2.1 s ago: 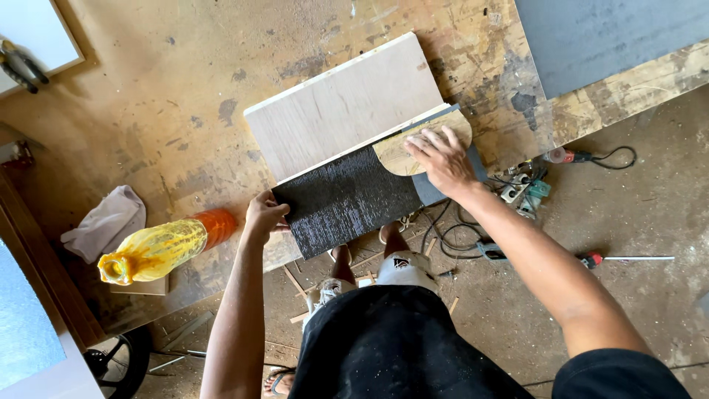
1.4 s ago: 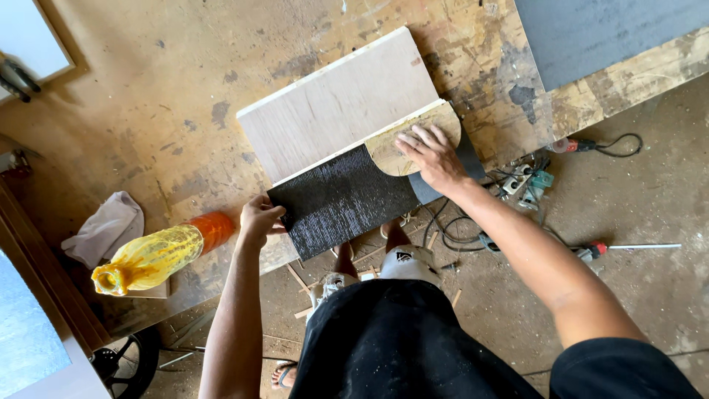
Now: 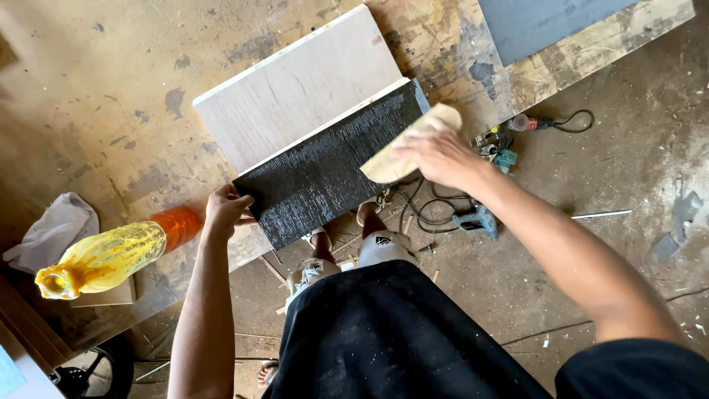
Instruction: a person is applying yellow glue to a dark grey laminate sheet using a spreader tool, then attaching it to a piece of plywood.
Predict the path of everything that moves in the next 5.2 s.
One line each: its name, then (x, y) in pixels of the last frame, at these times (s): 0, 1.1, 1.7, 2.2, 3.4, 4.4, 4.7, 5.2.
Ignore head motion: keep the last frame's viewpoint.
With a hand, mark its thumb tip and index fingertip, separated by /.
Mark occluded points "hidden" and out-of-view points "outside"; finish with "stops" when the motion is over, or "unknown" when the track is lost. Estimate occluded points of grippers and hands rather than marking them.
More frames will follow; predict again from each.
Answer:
half-round wooden glue spreader: (411, 145) (447, 158) (406, 126) (396, 133) (394, 131) (383, 121) (387, 121) (423, 164)
right hand: (417, 152)/(396, 159) (449, 162)/(433, 171) (412, 136)/(400, 145) (407, 140)/(395, 151) (403, 139)/(381, 140) (395, 135)/(368, 121) (401, 134)/(373, 125) (431, 172)/(406, 170)

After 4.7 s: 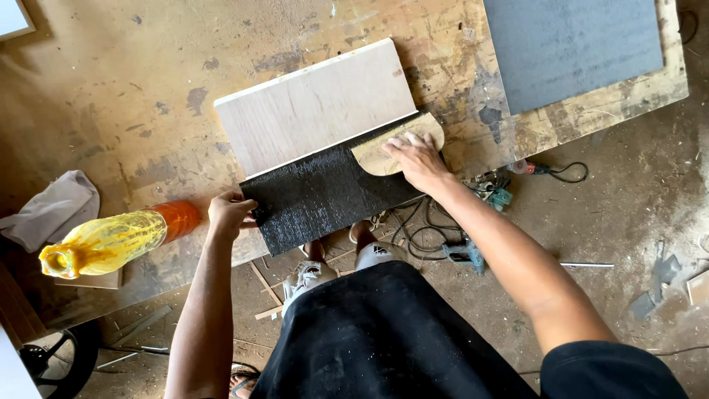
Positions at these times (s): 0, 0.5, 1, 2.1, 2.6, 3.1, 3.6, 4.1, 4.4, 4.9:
half-round wooden glue spreader: (399, 145) (427, 192) (373, 183) (345, 161) (363, 185) (382, 247) (292, 184) (295, 183) stops
left hand: (255, 204)/(249, 201) (258, 204)/(252, 203) (261, 201)/(254, 198) (257, 203)/(253, 199) (259, 201)/(253, 198) (259, 201)/(254, 195) (261, 221)/(254, 215) (270, 235)/(269, 228) stops
right hand: (410, 159)/(384, 147) (434, 201)/(410, 195) (388, 200)/(360, 182) (352, 174)/(331, 158) (369, 193)/(348, 187) (383, 254)/(368, 248) (303, 198)/(279, 183) (302, 196)/(281, 180) stops

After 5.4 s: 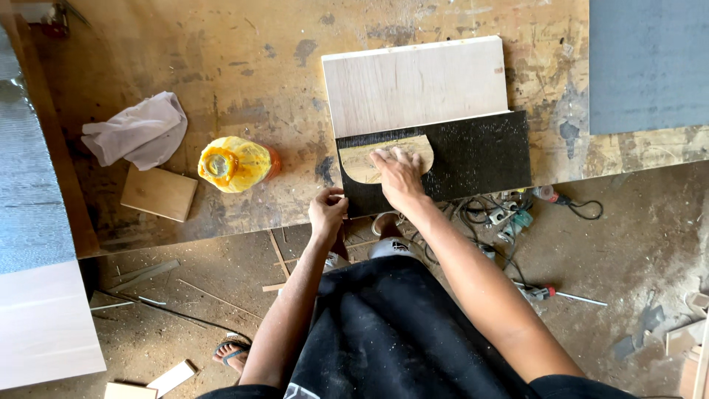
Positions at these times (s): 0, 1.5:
half-round wooden glue spreader: (385, 158) (631, 224)
left hand: (345, 200)/(342, 192) (344, 178)/(348, 167)
right hand: (391, 171)/(372, 155) (605, 241)/(644, 200)

